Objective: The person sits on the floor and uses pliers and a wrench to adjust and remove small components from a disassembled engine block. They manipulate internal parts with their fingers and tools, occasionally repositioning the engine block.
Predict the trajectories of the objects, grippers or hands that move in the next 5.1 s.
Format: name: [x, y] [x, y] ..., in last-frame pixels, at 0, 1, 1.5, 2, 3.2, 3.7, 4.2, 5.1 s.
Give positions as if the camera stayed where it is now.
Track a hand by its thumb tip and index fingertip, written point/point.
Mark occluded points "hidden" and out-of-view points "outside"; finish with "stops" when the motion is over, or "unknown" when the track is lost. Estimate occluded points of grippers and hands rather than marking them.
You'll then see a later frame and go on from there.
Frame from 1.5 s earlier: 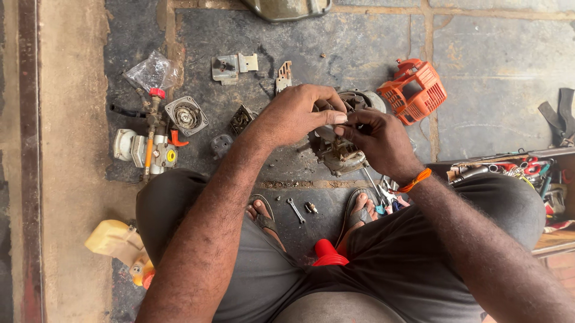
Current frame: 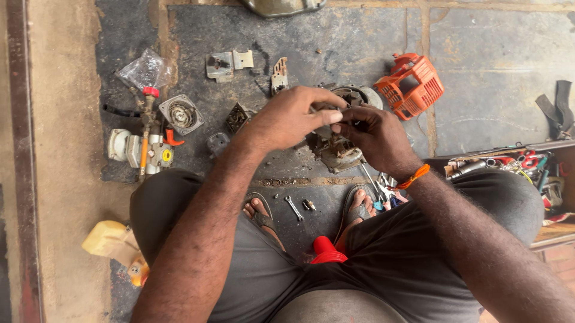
L-shaped hex key: [344, 117] [347, 110] [348, 107] [331, 119] hidden hidden hidden [388, 92]
small metal bolt: hidden hidden hidden hidden [286, 55] [263, 59] [260, 88] hidden
left hand: [340, 117]/[340, 107] [347, 108]/[336, 108] [348, 116]/[344, 105] [332, 140]/[319, 131] [288, 54]/[296, 50] [268, 60]/[276, 57] [275, 92]/[279, 84] [384, 106]/[374, 95]
right hand: [335, 132]/[336, 124] [338, 134]/[341, 122] [337, 131]/[337, 123] [339, 123]/[341, 122] [420, 59]/[418, 63] [427, 86]/[425, 92] [419, 97]/[419, 100] [388, 86]/[395, 78]

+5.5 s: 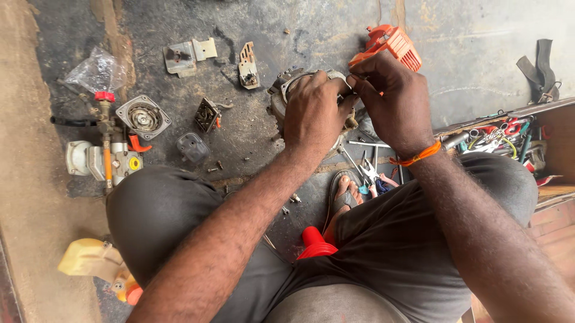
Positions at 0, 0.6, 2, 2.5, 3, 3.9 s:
left hand: [357, 100]/[341, 93] [350, 103]/[342, 93] [355, 103]/[340, 97] [361, 104]/[340, 93] [351, 106]/[340, 97] [328, 91]/[332, 65]
right hand: [353, 82]/[358, 73] [347, 86]/[358, 77] [351, 79]/[361, 78] [352, 87]/[360, 84] [356, 82]/[354, 78] [349, 87]/[341, 79]

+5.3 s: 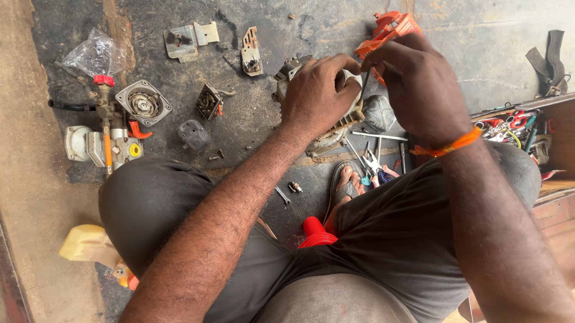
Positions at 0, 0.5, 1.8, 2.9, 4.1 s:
L-shaped hex key: [365, 83] [364, 68] [364, 83] hidden [359, 83]
left hand: [352, 82]/[353, 71] [353, 81]/[352, 70] [350, 82]/[353, 68] [347, 65]/[345, 57] [287, 3]/[285, 12]
right hand: [382, 64]/[368, 61] [366, 74]/[369, 48] [380, 67]/[367, 59] [359, 73]/[365, 68] [364, 67]/[356, 47]

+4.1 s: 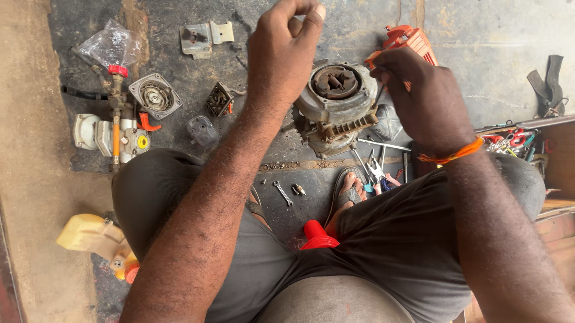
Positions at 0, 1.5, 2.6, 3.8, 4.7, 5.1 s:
L-shaped hex key: [380, 90] [382, 91] [386, 79] [377, 75] [384, 69] [384, 70]
left hand: [319, 9]/[314, 17] [340, 31]/[336, 30] [383, 94]/[377, 78] [366, 79]/[354, 79] [373, 61]/[358, 69] [371, 64]/[356, 71]
right hand: [386, 75]/[380, 55] [387, 76]/[386, 61] [402, 74]/[392, 63] [372, 101]/[382, 91] [375, 96]/[372, 87] [372, 94]/[385, 96]

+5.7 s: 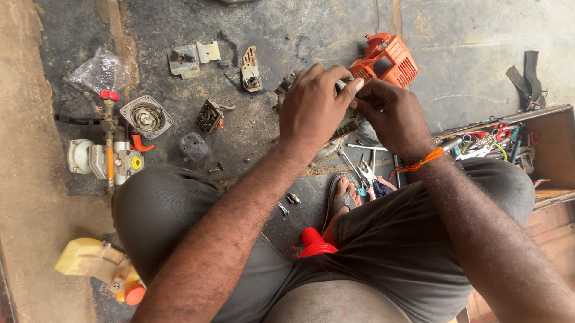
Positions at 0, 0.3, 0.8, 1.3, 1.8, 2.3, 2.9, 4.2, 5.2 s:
L-shaped hex key: hidden hidden hidden [356, 83] [358, 83] [360, 84] [359, 82] [360, 85] [439, 46]
left hand: [359, 83]/[343, 79] [368, 83]/[351, 88] [364, 91]/[363, 75] [365, 88]/[358, 81] [373, 70]/[364, 68] [355, 54]/[336, 60] [344, 53]/[328, 58] [349, 70]/[334, 76] [320, 69]/[327, 84]
right hand: [352, 105]/[358, 100] [357, 102]/[365, 96] [353, 100]/[356, 90] [352, 104]/[354, 96] [353, 105]/[355, 99] [349, 104]/[362, 98] [351, 104]/[362, 102] [357, 104]/[356, 93] [424, 59]/[420, 61]

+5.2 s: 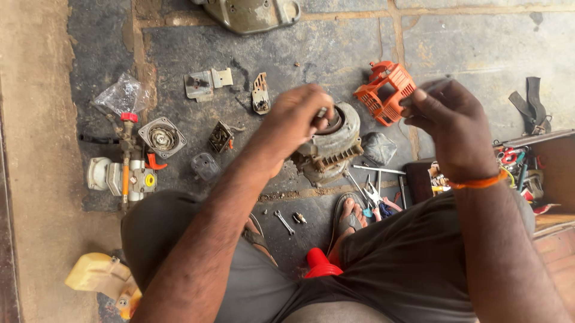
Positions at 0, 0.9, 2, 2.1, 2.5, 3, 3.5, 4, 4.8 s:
L-shaped hex key: [436, 83] [411, 67] [365, 99] [370, 94] [366, 110] [362, 129] [429, 126] [421, 126] [410, 125]
left hand: [327, 103]/[332, 116] [290, 75]/[283, 88] [327, 158]/[290, 112] [326, 159]/[289, 112] [324, 161]/[285, 114] [324, 160]/[286, 115] [325, 160]/[287, 112] [332, 161]/[296, 105] [332, 160]/[306, 107]
right hand: [422, 94]/[419, 95] [403, 78]/[392, 87] [364, 105]/[358, 119] [368, 100]/[360, 111] [407, 104]/[396, 111] [376, 144]/[374, 141] [403, 139]/[398, 131] [384, 152]/[383, 145] [385, 142]/[384, 141]

